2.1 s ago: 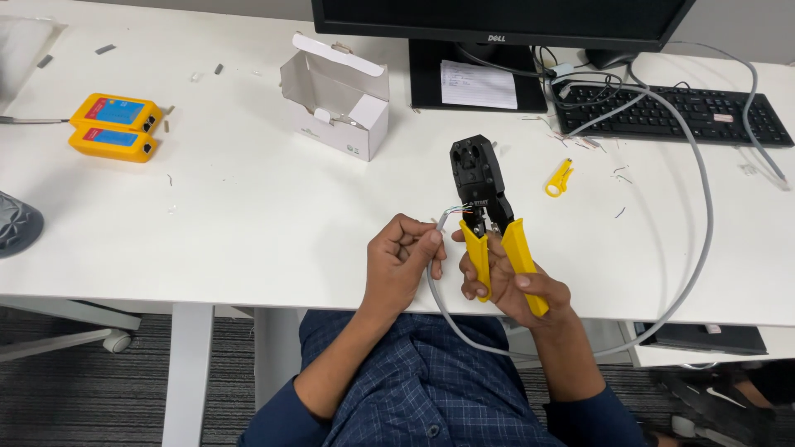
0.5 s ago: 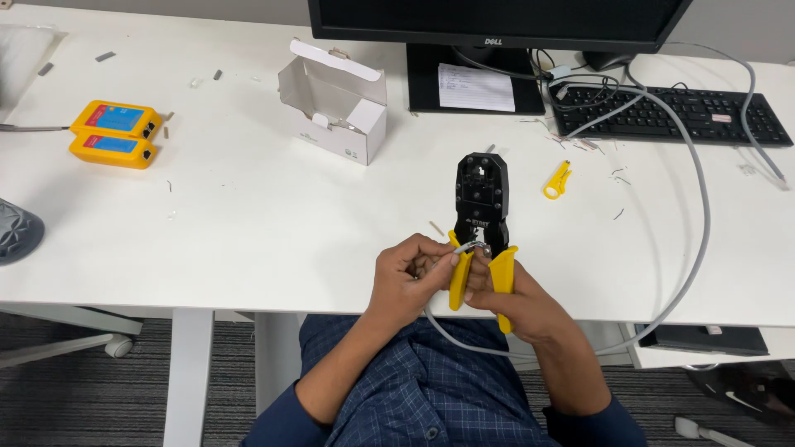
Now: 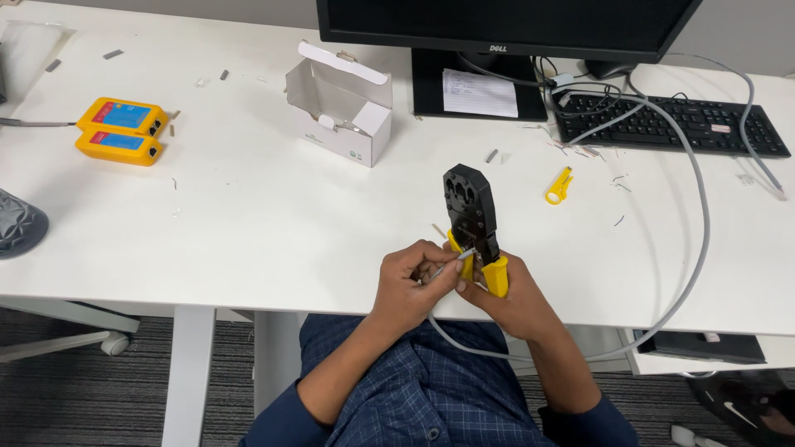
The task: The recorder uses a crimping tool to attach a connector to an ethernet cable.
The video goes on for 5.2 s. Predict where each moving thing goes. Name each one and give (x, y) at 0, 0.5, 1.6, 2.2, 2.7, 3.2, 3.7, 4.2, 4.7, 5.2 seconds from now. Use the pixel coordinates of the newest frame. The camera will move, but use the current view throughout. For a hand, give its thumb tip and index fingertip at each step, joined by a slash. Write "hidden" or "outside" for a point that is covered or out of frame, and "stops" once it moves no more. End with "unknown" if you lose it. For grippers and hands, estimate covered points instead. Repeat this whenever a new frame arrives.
black crimping tool with yellow handles: (475, 228) (471, 228) (463, 233) (461, 235) (469, 221) (462, 219) (462, 221) (460, 231) (456, 238) (441, 249)
left hand: (457, 265)/(456, 262) (456, 264)/(454, 260) (453, 261)/(452, 258) (456, 262)/(461, 254) (454, 261)/(461, 252) (450, 259)/(457, 251) (451, 258)/(456, 248) (452, 258)/(457, 248) (481, 291)/(452, 231) (477, 293)/(453, 250)
right hand: (454, 285)/(449, 254) (456, 285)/(460, 276) (455, 261)/(461, 242) (460, 262)/(466, 234) (457, 269)/(455, 262) (454, 267)/(452, 260) (452, 265)/(451, 250) (455, 254)/(461, 240) (459, 268)/(461, 237) (454, 273)/(457, 238)

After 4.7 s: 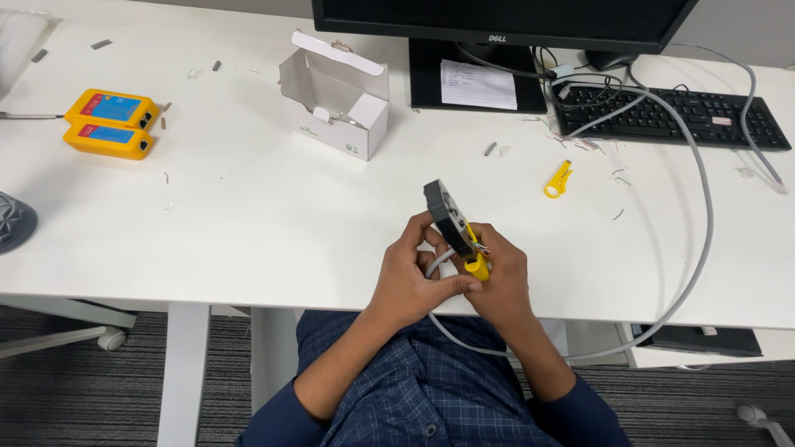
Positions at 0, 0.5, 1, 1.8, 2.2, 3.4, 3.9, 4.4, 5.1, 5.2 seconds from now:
black crimping tool with yellow handles: (456, 231) (441, 242) (440, 243) (444, 240) (493, 211) (482, 207) (480, 207) (479, 212) (469, 212) (468, 212)
grey ethernet cable: (706, 252) (713, 257) (728, 258) (729, 258) (731, 258) (700, 253) stops
left hand: (481, 285)/(452, 224) (478, 286)/(454, 244) (480, 287)/(454, 243) (482, 289)/(460, 241) (480, 287)/(457, 274) (460, 262)/(458, 261) (459, 251)/(460, 242) (466, 259)/(465, 257) (461, 258)/(456, 257) (460, 258)/(456, 257)
right hand: (459, 261)/(461, 230) (454, 267)/(458, 231) (452, 266)/(458, 237) (455, 262)/(454, 249) (461, 244)/(465, 259) (457, 243)/(458, 250) (463, 250)/(463, 255) (465, 257)/(460, 250) (461, 260)/(457, 258) (461, 261)/(458, 259)

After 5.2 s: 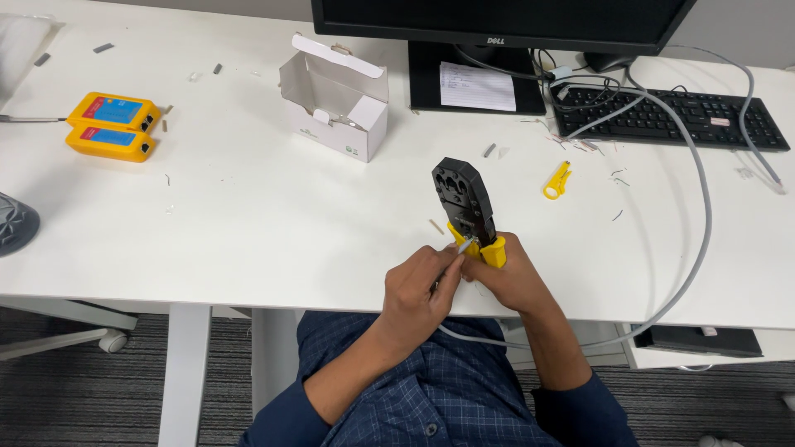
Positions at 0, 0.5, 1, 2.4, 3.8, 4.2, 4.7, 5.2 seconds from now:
black crimping tool with yellow handles: (470, 212) (472, 212) (472, 210) (468, 211) (509, 169) (498, 191) (485, 198) (483, 200)
grey ethernet cable: (703, 252) (703, 252) (694, 253) (696, 250) (698, 253) (694, 253) (696, 253) (686, 250)
left hand: (462, 258)/(457, 257) (460, 255)/(455, 251) (459, 251)/(456, 245) (479, 263)/(458, 250) (468, 241)/(466, 250) (439, 222)/(441, 225) (451, 235)/(451, 235) (459, 241)/(457, 235)
right hand: (462, 261)/(459, 259) (452, 263)/(457, 259) (455, 251)/(460, 256) (458, 245)/(462, 250) (472, 214)/(475, 227) (466, 229)/(462, 224) (461, 244)/(449, 213) (463, 256)/(446, 220)

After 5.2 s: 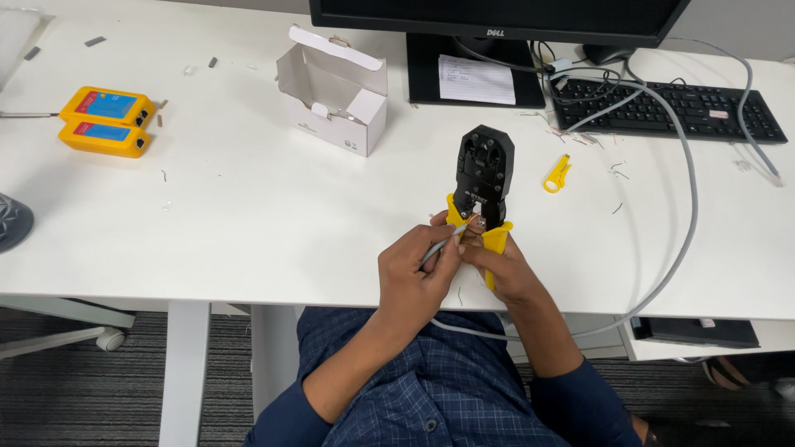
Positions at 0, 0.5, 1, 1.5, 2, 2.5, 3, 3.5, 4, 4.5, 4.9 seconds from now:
black crimping tool with yellow handles: (481, 196) (474, 200) (473, 201) (472, 200) (469, 199) (467, 192) (454, 191) (461, 194) stops
right hand: (460, 252)/(443, 217) (457, 251)/(446, 232) (452, 249)/(447, 232) (453, 247)/(450, 240) (448, 240)/(444, 248) (446, 237)/(444, 246) (446, 237)/(446, 249) (445, 238)/(445, 248) (445, 236)/(439, 238) stops

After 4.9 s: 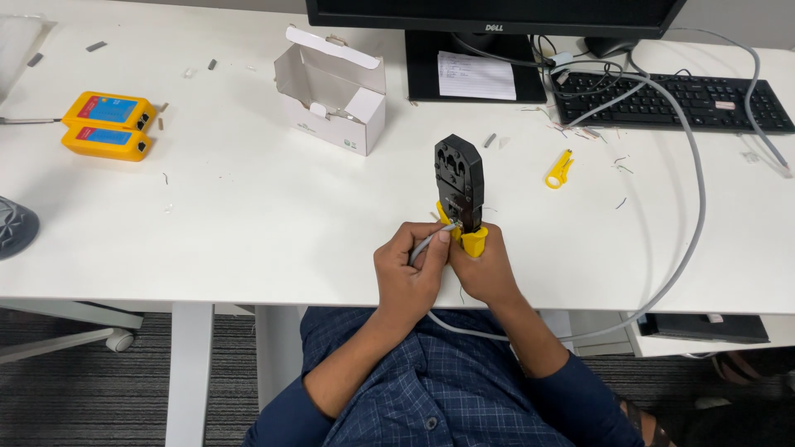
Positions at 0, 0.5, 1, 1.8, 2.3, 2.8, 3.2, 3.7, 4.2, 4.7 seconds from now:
black crimping tool with yellow handles: (461, 195) (458, 195) (464, 187) (461, 193) (462, 194) (464, 195) (478, 180) (480, 195) (486, 189) (563, 184)
left hand: (445, 233)/(447, 230) (442, 229)/(445, 246) (448, 221)/(447, 237) (445, 227)/(447, 244) (446, 228)/(448, 242) (447, 228)/(448, 243) (448, 229)/(450, 242) (428, 223)/(439, 245) (427, 222)/(439, 243) (420, 217)/(432, 243)
right hand: (445, 237)/(436, 234) (442, 234)/(444, 244) (445, 229)/(446, 243) (444, 238)/(442, 245) (444, 238)/(442, 244) (441, 238)/(443, 247) (444, 229)/(448, 236) (456, 245)/(444, 224) (462, 249)/(441, 225) (496, 233)/(497, 188)

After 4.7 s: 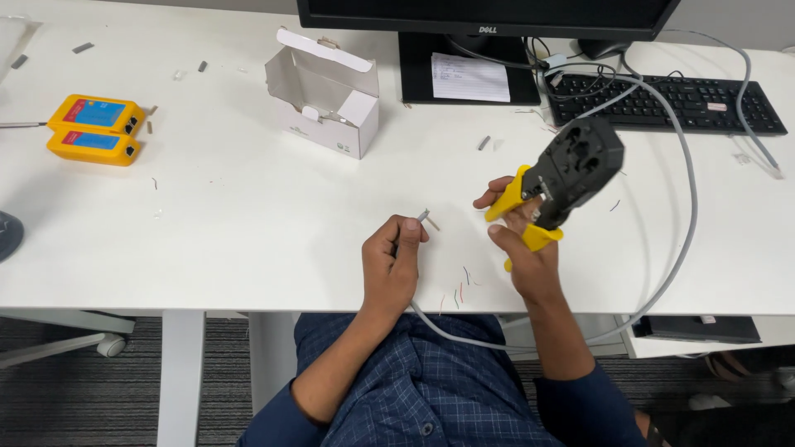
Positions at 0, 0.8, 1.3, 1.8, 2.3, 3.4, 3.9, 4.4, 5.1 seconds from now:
black crimping tool with yellow handles: (555, 186) (566, 218) (531, 213) (506, 218) (508, 216) (506, 213) (506, 214) (501, 216) (486, 217)
grey ethernet cable: (687, 243) (679, 238) (685, 241) (690, 242) (699, 250) (700, 245) (705, 243) (700, 240) (685, 232)
left hand: (413, 220)/(425, 245) (396, 212)/(413, 239) (416, 227)/(434, 239) (434, 234)/(451, 224) (434, 229)/(441, 225) (445, 251)/(450, 229) (446, 243)/(445, 223) (443, 243)/(446, 224) (447, 259)/(457, 237)
right hand: (489, 235)/(490, 190) (503, 269)/(485, 226) (489, 272)/(469, 229) (476, 282)/(451, 241) (477, 279)/(453, 243) (482, 276)/(455, 241) (483, 278)/(454, 242) (480, 284)/(450, 247) (474, 287)/(452, 258)

